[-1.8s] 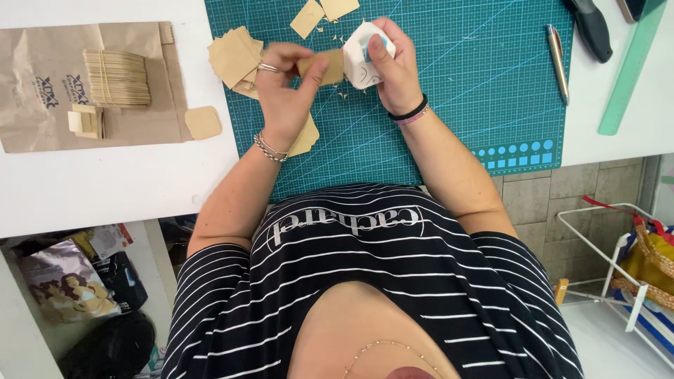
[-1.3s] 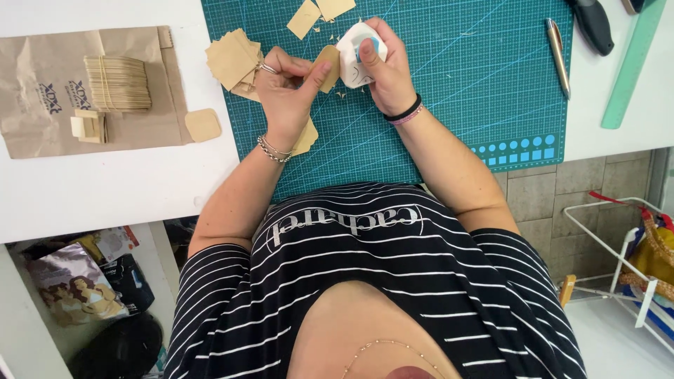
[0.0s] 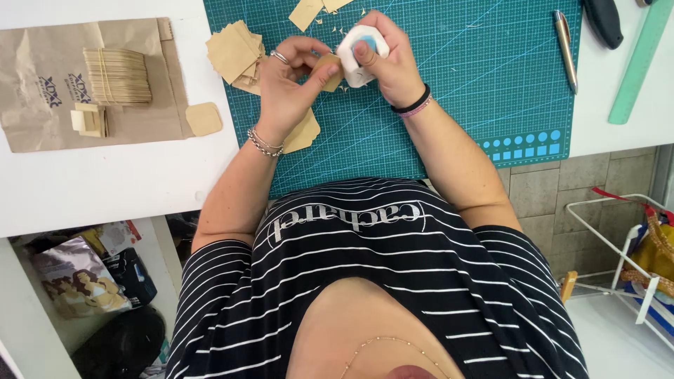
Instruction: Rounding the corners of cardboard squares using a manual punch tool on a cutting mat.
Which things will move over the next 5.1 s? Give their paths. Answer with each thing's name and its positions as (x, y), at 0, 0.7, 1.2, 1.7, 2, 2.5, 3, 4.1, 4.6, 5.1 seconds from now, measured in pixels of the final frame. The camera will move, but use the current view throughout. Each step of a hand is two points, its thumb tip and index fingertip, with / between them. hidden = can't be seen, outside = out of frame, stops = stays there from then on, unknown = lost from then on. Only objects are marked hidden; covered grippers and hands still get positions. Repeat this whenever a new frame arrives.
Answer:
white and blue corner punch: (361, 56) (360, 45) (361, 48) (361, 51) (357, 46) (361, 39) (360, 47) (358, 62) (359, 43) (357, 50)
tan cardboard square: (326, 73) (322, 55) (323, 62) (297, 131) stops
tan cardboard square: hidden hidden hidden hidden (244, 53) (234, 47) (260, 60) (324, 81) (318, 49) (322, 62)
left hand: (337, 65)/(326, 53) (321, 51)/(298, 58) (327, 60)/(312, 55) (288, 124)/(278, 123) (250, 63)/(227, 51) (249, 73)/(220, 42) (276, 74)/(249, 43) (331, 74)/(327, 53) (312, 41)/(289, 45) (321, 57)/(297, 63)
right hand: (359, 46)/(357, 38) (366, 32)/(353, 28) unknown

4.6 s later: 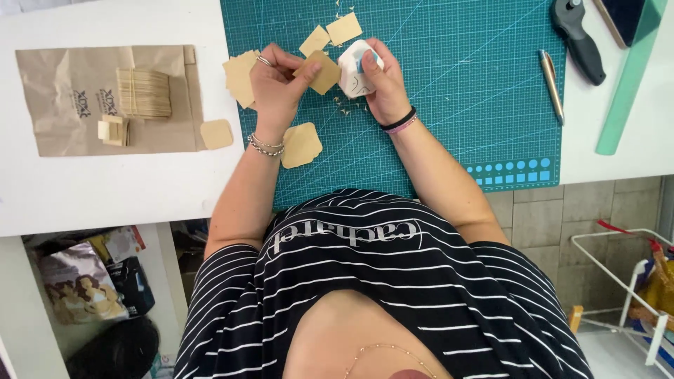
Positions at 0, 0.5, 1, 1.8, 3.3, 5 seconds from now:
tan cardboard square: (322, 73) (324, 82) (332, 85) (326, 77) (325, 86) (311, 77)
left hand: (317, 65)/(296, 68) (324, 79)/(303, 84) (335, 84)/(316, 80) (328, 82)/(318, 77) (334, 88)/(327, 73) (307, 80)/(303, 70)
right hand: (366, 55)/(356, 53) (361, 66)/(352, 61) (360, 65)/(363, 64) (366, 60)/(357, 57) (353, 68)/(351, 66) (368, 63)/(363, 54)

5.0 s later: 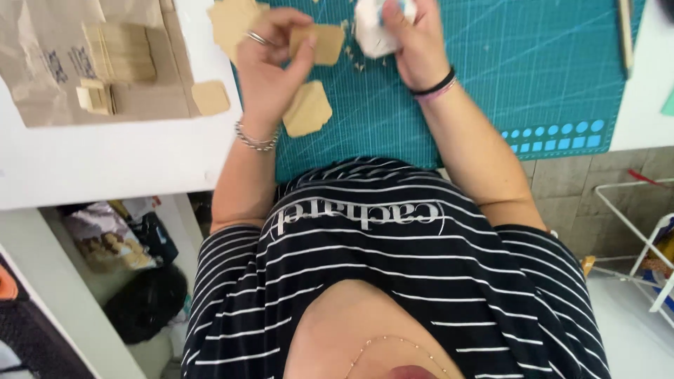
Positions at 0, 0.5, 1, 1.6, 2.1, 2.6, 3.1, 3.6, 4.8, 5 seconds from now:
tan cardboard square: (317, 44) (302, 115) stops
tan cardboard square: hidden (239, 38) (239, 28) (284, 24) (330, 25) (337, 37) (331, 40) (329, 40) (330, 43) (331, 45)
left hand: (312, 36)/(307, 24) (290, 100)/(277, 91) (252, 63)/(215, 31) (309, 57)/(263, 16) (327, 35)/(308, 27) (335, 46)/(323, 41) (335, 43)/(313, 28) (334, 42)/(305, 48) (333, 41)/(308, 43) (334, 42)/(310, 51)
right hand: (391, 7)/outside outside outside outside outside (381, 14)/(377, 6) (395, 5)/(378, 4) (378, 18)/(369, 7) (381, 14)/(372, 6) (376, 21)/(368, 8)

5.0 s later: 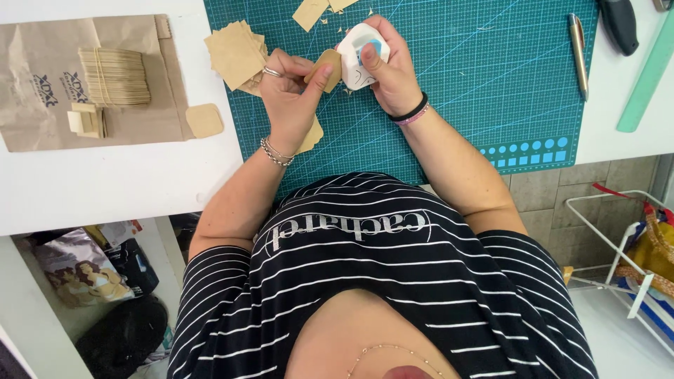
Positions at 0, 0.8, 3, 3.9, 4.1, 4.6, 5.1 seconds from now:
white and blue corner punch: (362, 56) (365, 52) (377, 53) (373, 48) (373, 47) (356, 53) (363, 56)
tan cardboard square: (324, 71) (318, 60) (306, 133) stops
tan cardboard square: hidden hidden (248, 62) (321, 48) (325, 53) (320, 60) (326, 66)
left hand: (327, 68)/(305, 76) (314, 58)/(293, 58) (262, 79)/(229, 64) (329, 64)/(310, 31) (334, 69)/(314, 42) (329, 72)/(308, 49) (335, 82)/(321, 54)
right hand: (366, 50)/(358, 39) (374, 37)/(361, 33) (395, 31)/(386, 15) (395, 32)/(372, 8) (389, 33)/(368, 14) (366, 47)/(353, 32) (366, 42)/(361, 41)

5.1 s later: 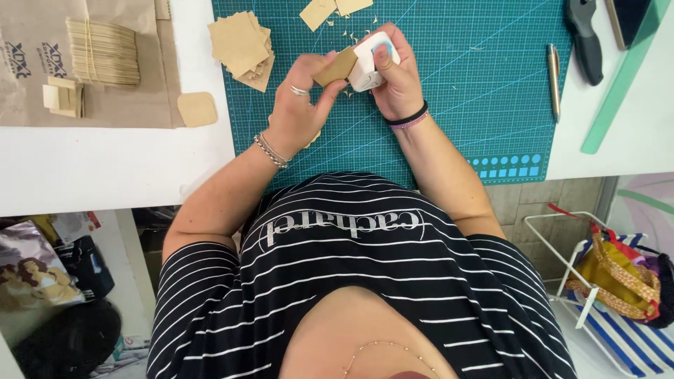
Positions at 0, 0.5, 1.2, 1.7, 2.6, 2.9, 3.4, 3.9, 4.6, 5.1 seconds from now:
white and blue corner punch: (373, 61) (372, 53) (371, 61) (369, 53) (369, 55) (369, 56) (373, 59) (376, 55) (386, 53) (370, 65)
tan cardboard square: (336, 67) (323, 55) (334, 70) (324, 54) (330, 61) (334, 65) (338, 71) (333, 66) (335, 72) (330, 76)
left hand: (342, 84)/(333, 55) (319, 62)/(314, 53) (335, 74)/(331, 73) (322, 65)/(327, 57) (322, 67)/(317, 60) (324, 69)/(321, 68) (330, 71)/(324, 76) (336, 81)/(319, 58) (333, 71)/(333, 70) (332, 72)/(329, 71)
right hand: (379, 48)/(371, 47) (393, 43)/(371, 30) (378, 53)/(365, 46) (391, 43)/(369, 32) (382, 53)/(368, 30) (379, 55)/(365, 36) (377, 55)/(370, 42) (385, 53)/(376, 30) (398, 48)/(385, 36) (369, 70)/(365, 48)

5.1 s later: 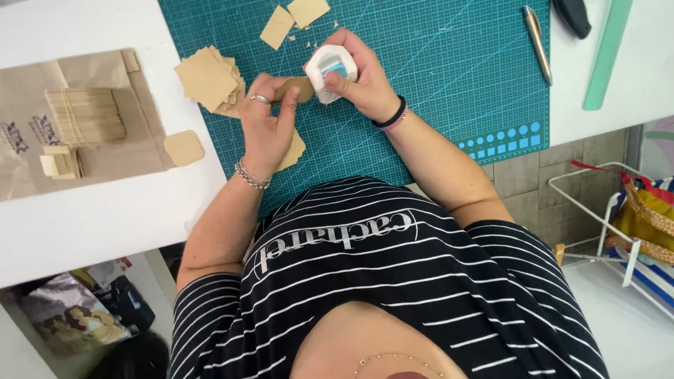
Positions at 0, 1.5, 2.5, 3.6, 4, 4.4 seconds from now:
white and blue corner punch: (331, 73) (338, 76) (457, 37) outside outside outside
left hand: (295, 87)/(294, 86) (307, 91)/(291, 76) (302, 98)/(299, 80) (297, 102)/(293, 83) stops
right hand: (328, 79)/(323, 56) (328, 82)/(323, 66) (410, 79)/outside outside outside outside

